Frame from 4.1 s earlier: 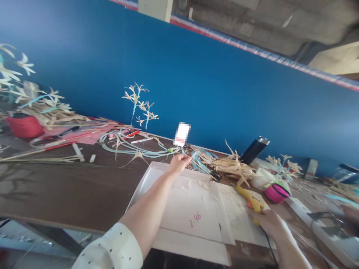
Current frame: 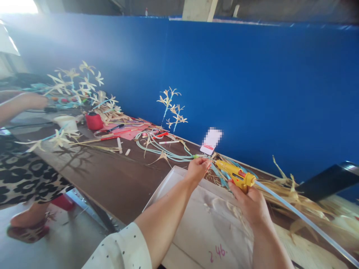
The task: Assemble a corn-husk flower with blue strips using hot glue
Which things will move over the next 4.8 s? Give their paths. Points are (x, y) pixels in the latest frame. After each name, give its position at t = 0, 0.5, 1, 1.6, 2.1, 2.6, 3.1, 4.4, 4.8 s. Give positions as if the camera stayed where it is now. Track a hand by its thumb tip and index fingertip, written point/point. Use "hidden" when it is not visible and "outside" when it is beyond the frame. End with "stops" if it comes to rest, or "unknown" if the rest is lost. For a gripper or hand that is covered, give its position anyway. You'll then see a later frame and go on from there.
yellow hot glue gun: (238, 176) (238, 176) (237, 176) (238, 176) (239, 176) (245, 175) (292, 202) (311, 253) (308, 257)
right hand: (230, 182)/(230, 183) (230, 182)/(231, 187) (230, 182)/(232, 189) (231, 181)/(231, 186) (230, 181)/(231, 187) (236, 180)/(236, 182) (279, 208)/(284, 211) (306, 258)/(305, 266) unknown

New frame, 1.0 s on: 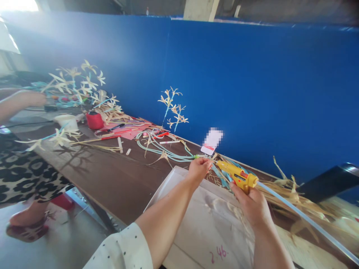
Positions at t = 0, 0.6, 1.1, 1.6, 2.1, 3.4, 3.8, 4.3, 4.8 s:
yellow hot glue gun: (240, 176) (240, 177) (241, 177) (247, 176) (295, 203) (312, 254) (309, 258) stops
small corn-husk flower bud on a stem: (214, 158) (214, 158) (214, 158) (214, 158) (214, 160) (217, 163) stops
left hand: (212, 161)/(213, 164) (214, 161)/(213, 165) (214, 161)/(213, 165) (214, 161)/(213, 164) (214, 162)/(214, 166) (216, 166)/(215, 168) stops
right hand: (231, 182)/(233, 190) (232, 181)/(232, 187) (232, 181)/(232, 187) (237, 181)/(237, 182) (280, 209)/(285, 212) (307, 259)/(306, 267) unknown

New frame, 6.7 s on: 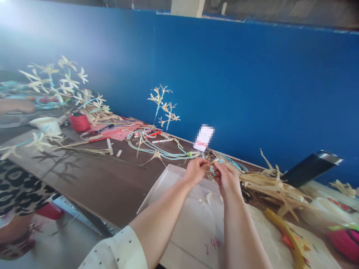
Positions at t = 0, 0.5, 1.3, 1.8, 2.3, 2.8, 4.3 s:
left hand: (211, 164)/(210, 166) (210, 164)/(210, 166) (210, 163)/(209, 165) (210, 163)/(209, 164) (211, 163)/(210, 164) (213, 166)/(211, 167) (221, 169)/(219, 169)

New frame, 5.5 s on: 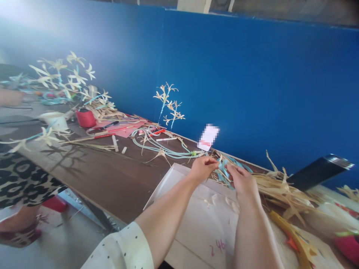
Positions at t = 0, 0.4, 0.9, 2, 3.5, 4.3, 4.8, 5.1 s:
small corn-husk flower bud on a stem: (220, 159) (211, 158) (206, 157) (215, 159) (221, 163) (224, 164) (226, 167) (225, 167)
small corn-husk petal: (214, 200) (214, 200) (213, 198) (226, 169) (226, 167) (230, 167) stops
left hand: (219, 165)/(218, 165) (212, 163)/(211, 164) (208, 159)/(207, 160) (216, 161)/(214, 164) (221, 166)/(219, 167) (222, 165)/(220, 167) (225, 167)/(222, 168) (226, 166)/(222, 168)
right hand: (226, 166)/(226, 169) (224, 172)/(223, 177) (214, 197)/(211, 194) (229, 168)/(229, 168) (223, 167)/(224, 168) (228, 167)/(229, 168) stops

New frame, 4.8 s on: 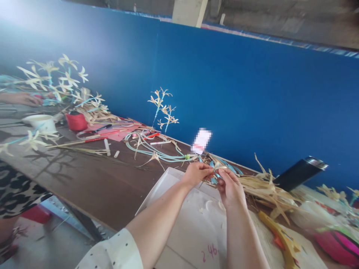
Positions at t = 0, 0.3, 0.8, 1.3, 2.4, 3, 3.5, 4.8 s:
right hand: (219, 169)/(221, 170) (219, 170)/(221, 170) (218, 170)/(220, 170) (219, 169)/(220, 169) (215, 169)/(216, 169) (215, 169)/(215, 168) (217, 169)/(219, 167) (315, 263)/(316, 260)

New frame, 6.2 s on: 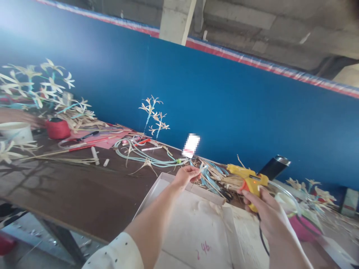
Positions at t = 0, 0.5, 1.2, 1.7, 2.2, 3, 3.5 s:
yellow hot glue gun: (251, 182) (213, 167) (211, 170) stops
small corn-husk flower bud on a stem: (201, 168) (191, 157) stops
left hand: (201, 170)/(199, 173) (191, 161)/(190, 163) stops
right hand: (241, 190)/(242, 188) (209, 171)/(207, 168) (203, 175)/(202, 173) (202, 177)/(203, 176) stops

